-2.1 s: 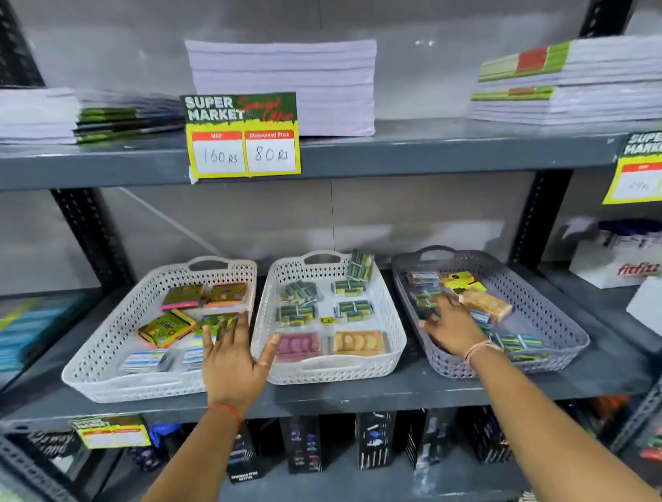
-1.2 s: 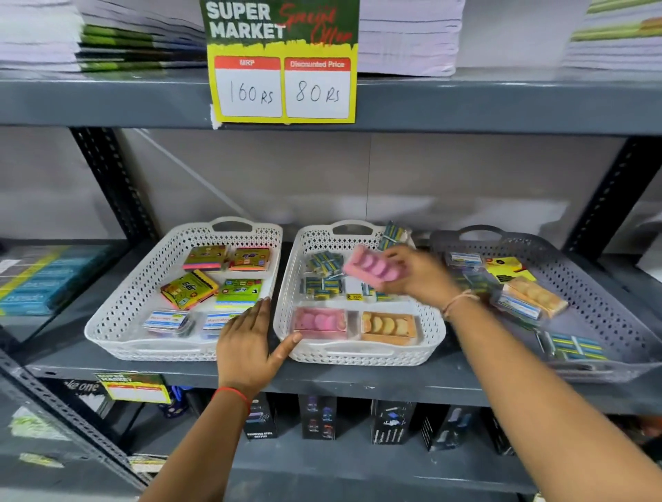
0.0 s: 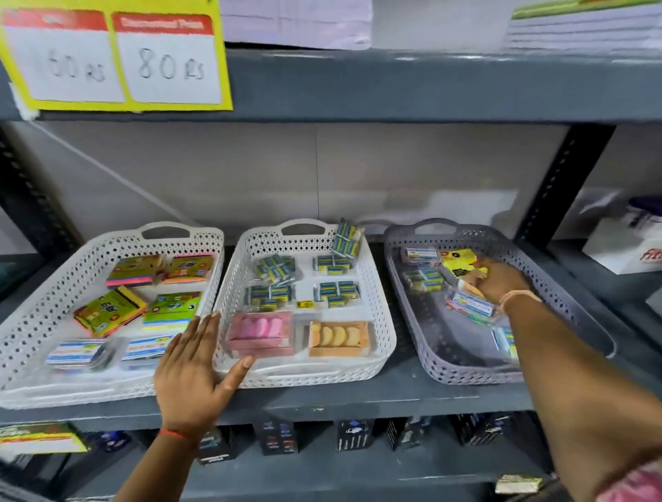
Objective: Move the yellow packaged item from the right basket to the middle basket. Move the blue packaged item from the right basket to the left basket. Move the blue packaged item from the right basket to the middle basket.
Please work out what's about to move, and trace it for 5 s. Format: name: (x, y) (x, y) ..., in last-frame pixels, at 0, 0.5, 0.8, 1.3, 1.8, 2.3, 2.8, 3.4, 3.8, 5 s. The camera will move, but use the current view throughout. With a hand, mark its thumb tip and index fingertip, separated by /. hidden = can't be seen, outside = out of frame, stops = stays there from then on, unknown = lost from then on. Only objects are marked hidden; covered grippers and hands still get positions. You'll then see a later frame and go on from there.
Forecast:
yellow-orange eraser box: (475, 279) (474, 261) (364, 282) (340, 328) stops
clear pin box with blue label: (473, 305) (473, 305) (473, 305) (473, 305) (461, 300) (340, 242) (105, 292) (73, 342) stops
left hand: (252, 342)/(219, 327) (252, 339)/(216, 326) (252, 343)/(217, 326) (251, 349)/(216, 322) (252, 349)/(217, 322) (144, 352)/(116, 317) (2, 385)/outside (4, 383)/outside (162, 337)/(140, 293) (278, 337)/(247, 306)
right hand: (475, 275)/(477, 269) (469, 272)/(478, 258) (361, 303)/(353, 271) (338, 317)/(338, 282) (468, 314)/(471, 296) (339, 266)/(345, 242) (103, 318)/(113, 269) (62, 377)/(82, 301) (202, 300)/(211, 247) (415, 257)/(414, 232)

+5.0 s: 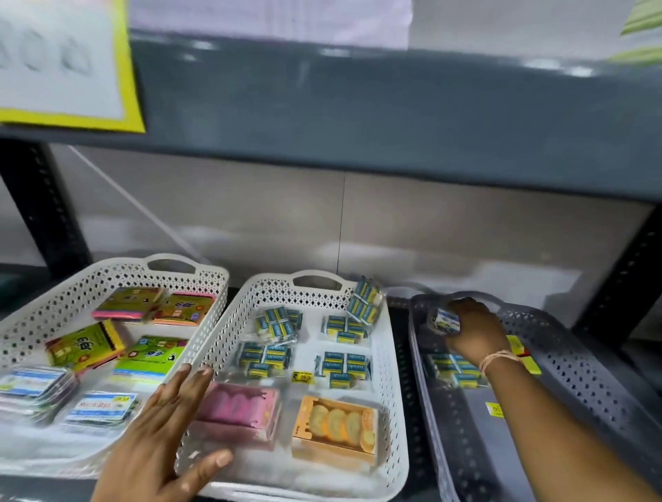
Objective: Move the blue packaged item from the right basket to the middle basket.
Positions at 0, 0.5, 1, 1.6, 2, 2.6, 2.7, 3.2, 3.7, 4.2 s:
clear pin box with blue label: (445, 321) (298, 331) (116, 388) (98, 392) (103, 394) stops
blue and yellow eraser pack: (453, 371) (453, 371) (453, 371) (453, 371) (453, 371) (448, 369) (451, 369) (383, 298) (257, 350) (263, 352)
left hand: (243, 442)/(224, 378) (94, 424)/(94, 352) outside outside (197, 460)/(195, 354) (228, 447)/(204, 357) (228, 449)/(206, 358) (174, 449)/(162, 356) (151, 462)/(151, 361) (157, 451)/(153, 365)
right hand: (445, 337)/(447, 306) (286, 357)/(293, 315) (87, 411)/(109, 369) (73, 396)/(100, 332) (329, 339)/(335, 307) (466, 387)/(448, 343) (463, 392)/(453, 345) (383, 332)/(398, 294) (254, 379)/(268, 333) (263, 379)/(281, 324)

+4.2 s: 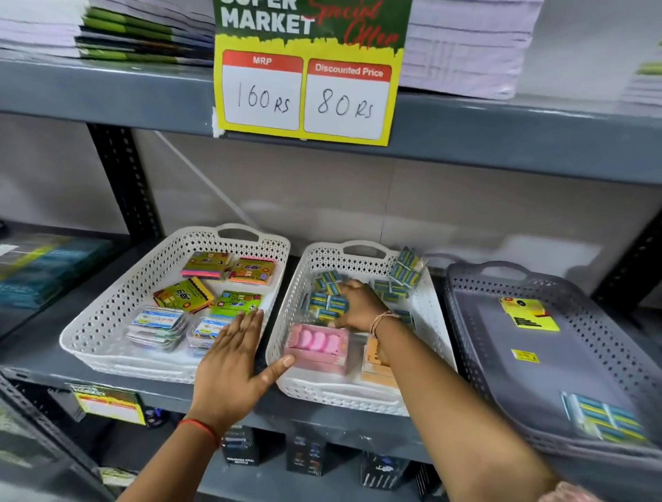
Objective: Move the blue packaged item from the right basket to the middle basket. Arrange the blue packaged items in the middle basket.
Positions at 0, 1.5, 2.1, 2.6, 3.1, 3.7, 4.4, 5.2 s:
blue and yellow eraser pack: (606, 418) (395, 300) (385, 314) (388, 307) stops
blue and yellow eraser pack: (330, 282) (330, 282) (330, 282) (329, 281) (329, 280) (332, 274) (340, 271) (340, 271)
left hand: (290, 357)/(258, 307) (331, 362)/(294, 314) (324, 364)/(292, 307) (306, 347)/(278, 310) (306, 345)/(278, 303) (307, 343)/(276, 305) (306, 340)/(277, 307) (328, 345)/(305, 299)
right hand: (329, 326)/(339, 284) (398, 323)/(393, 284) (381, 327)/(383, 287) (338, 281)/(334, 278) (333, 276)/(332, 284) (337, 290)/(329, 277) (328, 330)/(332, 302) (403, 269)/(393, 261)

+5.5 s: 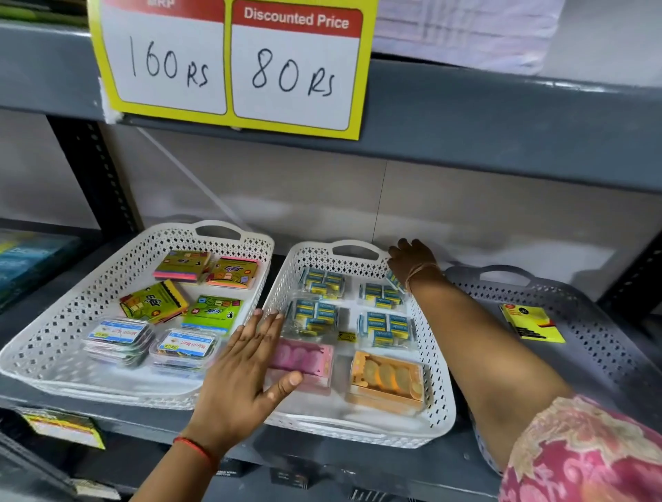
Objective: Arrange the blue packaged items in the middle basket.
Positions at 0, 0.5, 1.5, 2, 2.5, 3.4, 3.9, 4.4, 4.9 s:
yellow-orange eraser box: (387, 377) (387, 377) (387, 377) (387, 377) (387, 377) (370, 393) (374, 383) (376, 351) (370, 374)
blue and yellow eraser pack: (394, 276) (376, 279) (372, 290) (370, 289) (378, 290) stops
left hand: (303, 373)/(283, 311) (302, 372)/(282, 312) (320, 292)/(334, 267) (315, 298)/(327, 267) (314, 336)/(327, 292) (297, 393)/(318, 330) (294, 387)/(312, 339) stops
right hand: (398, 265)/(392, 256) (381, 290)/(384, 269) (377, 311)/(378, 286) (373, 309)/(371, 275) (381, 352)/(373, 303) (367, 412)/(371, 356) (367, 405)/(365, 349) (373, 369)/(368, 327) (379, 408)/(357, 343)

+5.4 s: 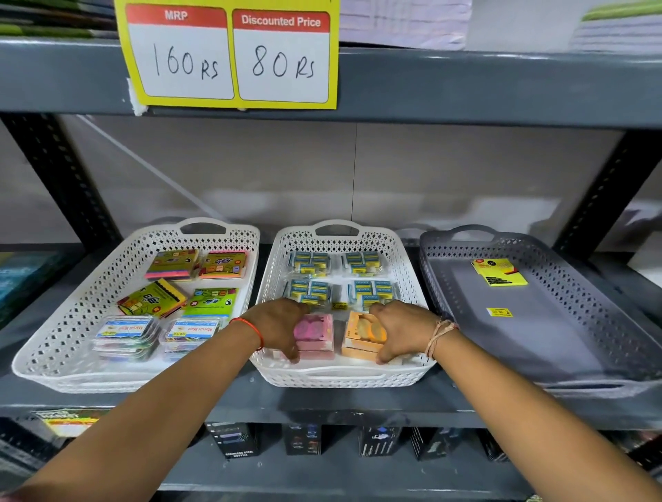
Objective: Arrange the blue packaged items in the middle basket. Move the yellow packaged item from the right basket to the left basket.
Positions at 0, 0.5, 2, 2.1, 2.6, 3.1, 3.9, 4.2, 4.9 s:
yellow sticky note pack: (499, 272) (499, 272) (459, 255) (426, 248) (182, 277) (169, 303) (146, 302) (103, 285) (103, 285)
left hand: (299, 359)/(310, 309) (315, 355)/(308, 290) (327, 358)/(295, 297) (322, 361)/(291, 294) (121, 373)/(111, 315) (119, 372)/(99, 319) (117, 375)/(94, 315) (96, 371)/(83, 319) (85, 366)/(91, 322)
right hand: (376, 361)/(373, 319) (369, 361)/(363, 298) (458, 277)/(457, 247) (425, 272)/(423, 236) (230, 300)/(222, 265) (210, 318)/(200, 298) (204, 316)/(200, 283) (148, 299)/(166, 282) (143, 320)/(136, 277)

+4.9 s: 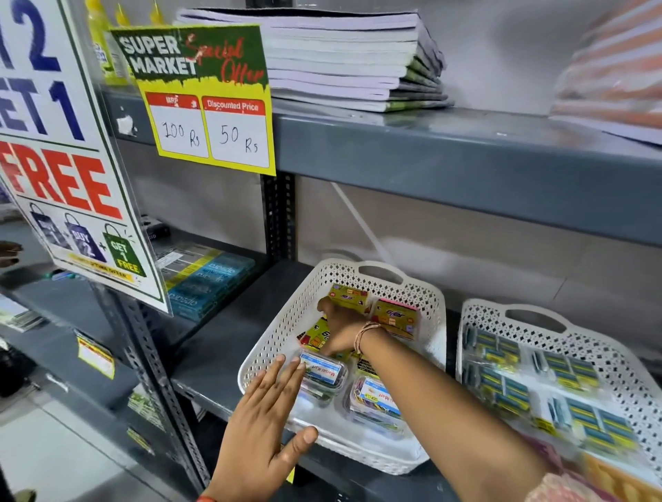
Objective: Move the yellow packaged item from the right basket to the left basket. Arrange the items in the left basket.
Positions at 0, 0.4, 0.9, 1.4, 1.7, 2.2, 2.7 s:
olive-green sticky note pack: (318, 335) (315, 335) (328, 338) (334, 341) (334, 340) (342, 345) hidden
left hand: (322, 423)/(310, 361) (325, 424)/(310, 361) (311, 400)/(304, 337) (313, 278)/(313, 335) (305, 276)/(305, 326) (343, 271)/(364, 323) (390, 293)/(378, 333)
right hand: (321, 356)/(319, 308) (315, 350)/(319, 303) (318, 343)/(326, 296) (370, 301)/(360, 338) (370, 304)/(350, 345) (418, 292)/(391, 317) (404, 302)/(389, 322)

